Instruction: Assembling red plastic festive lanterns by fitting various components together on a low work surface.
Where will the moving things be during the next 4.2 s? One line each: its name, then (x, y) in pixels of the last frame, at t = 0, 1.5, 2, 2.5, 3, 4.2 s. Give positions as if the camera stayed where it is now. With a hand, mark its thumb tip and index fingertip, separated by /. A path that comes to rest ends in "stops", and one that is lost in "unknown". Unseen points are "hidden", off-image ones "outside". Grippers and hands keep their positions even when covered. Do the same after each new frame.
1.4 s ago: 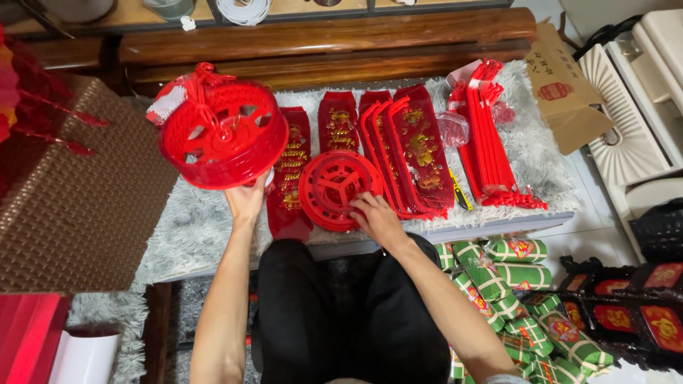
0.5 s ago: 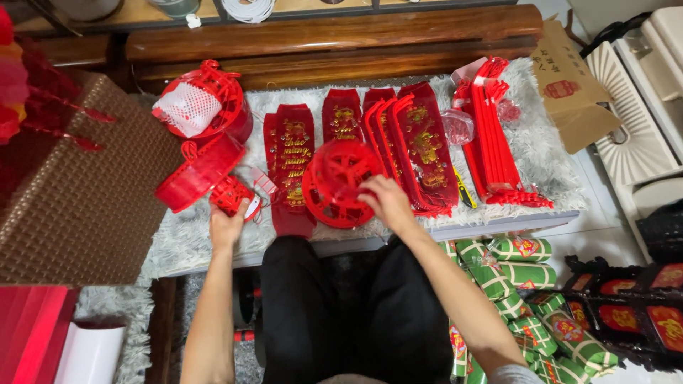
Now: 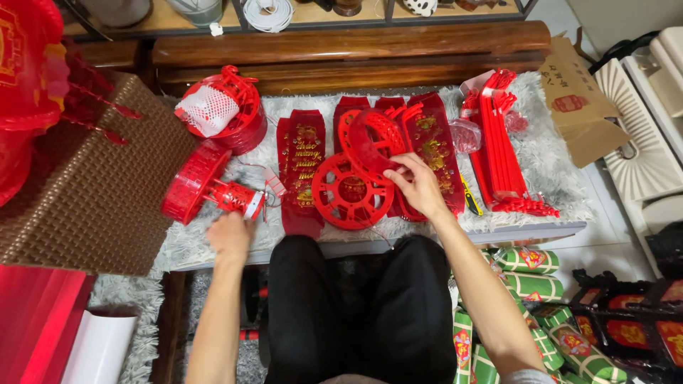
small red three-spoke lantern ring: (376, 142) (408, 140) (394, 144) (378, 126) (354, 189) (354, 179)
large red wheel-shaped lantern base: (352, 191) (353, 187) (355, 191) (355, 191) (355, 191) (358, 166)
left hand: (250, 220)/(238, 225) (357, 219)/(353, 218) (283, 180)/(277, 178) (325, 127)/(355, 147) (329, 172)/(316, 156) (333, 187)/(316, 174)
right hand: (386, 173)/(389, 161) (419, 173)/(422, 159) (407, 176)/(410, 163) (390, 164)/(392, 152) (368, 212)/(368, 208) (373, 194)/(397, 166)

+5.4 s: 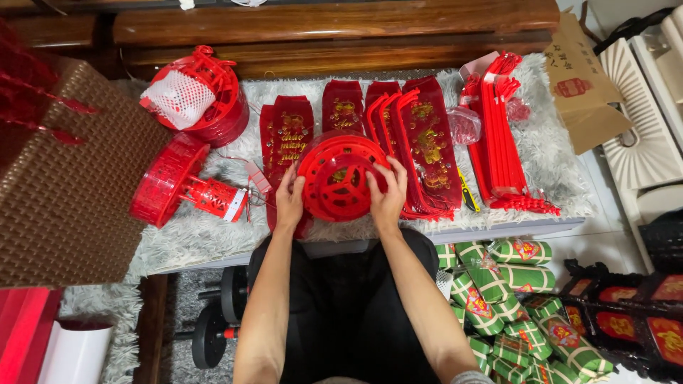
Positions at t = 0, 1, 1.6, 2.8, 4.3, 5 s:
small red three-spoke lantern ring: (344, 180) (351, 187) (350, 183) (339, 176) (337, 176) (337, 164)
left hand: (302, 176)/(294, 163) (311, 180)/(302, 162) (322, 184)/(305, 162) (300, 175)/(294, 165) (304, 173)/(298, 162) (297, 165)/(297, 172)
right hand: (368, 172)/(374, 164) (375, 176)/(378, 165) (373, 172)/(376, 161) (362, 166)/(368, 154) (373, 168)/(381, 149) (375, 163)/(377, 164)

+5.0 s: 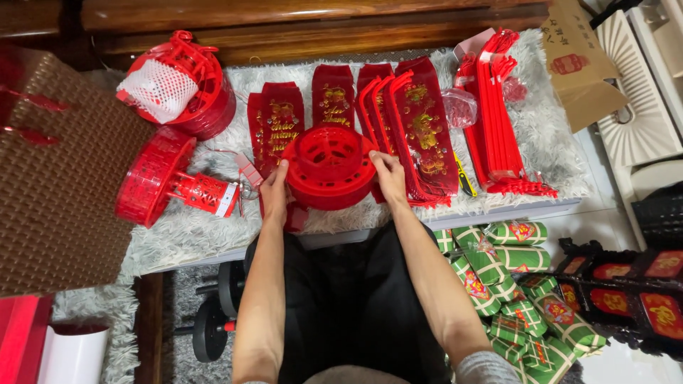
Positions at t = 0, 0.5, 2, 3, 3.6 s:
small red three-spoke lantern ring: (330, 155) (331, 152) (377, 119) (316, 139) (328, 133)
large red wheel-shaped lantern base: (331, 175) (331, 172) (253, 137) (255, 141) (275, 141)
left hand: (288, 158)/(288, 164) (291, 163)/(287, 164) (260, 162)/(281, 157) (268, 169)/(284, 169) (292, 179)/(299, 184)
right hand: (369, 152)/(371, 152) (373, 149)/(375, 146) (395, 140)/(395, 126) (322, 183)/(321, 172) (326, 176)/(326, 166)

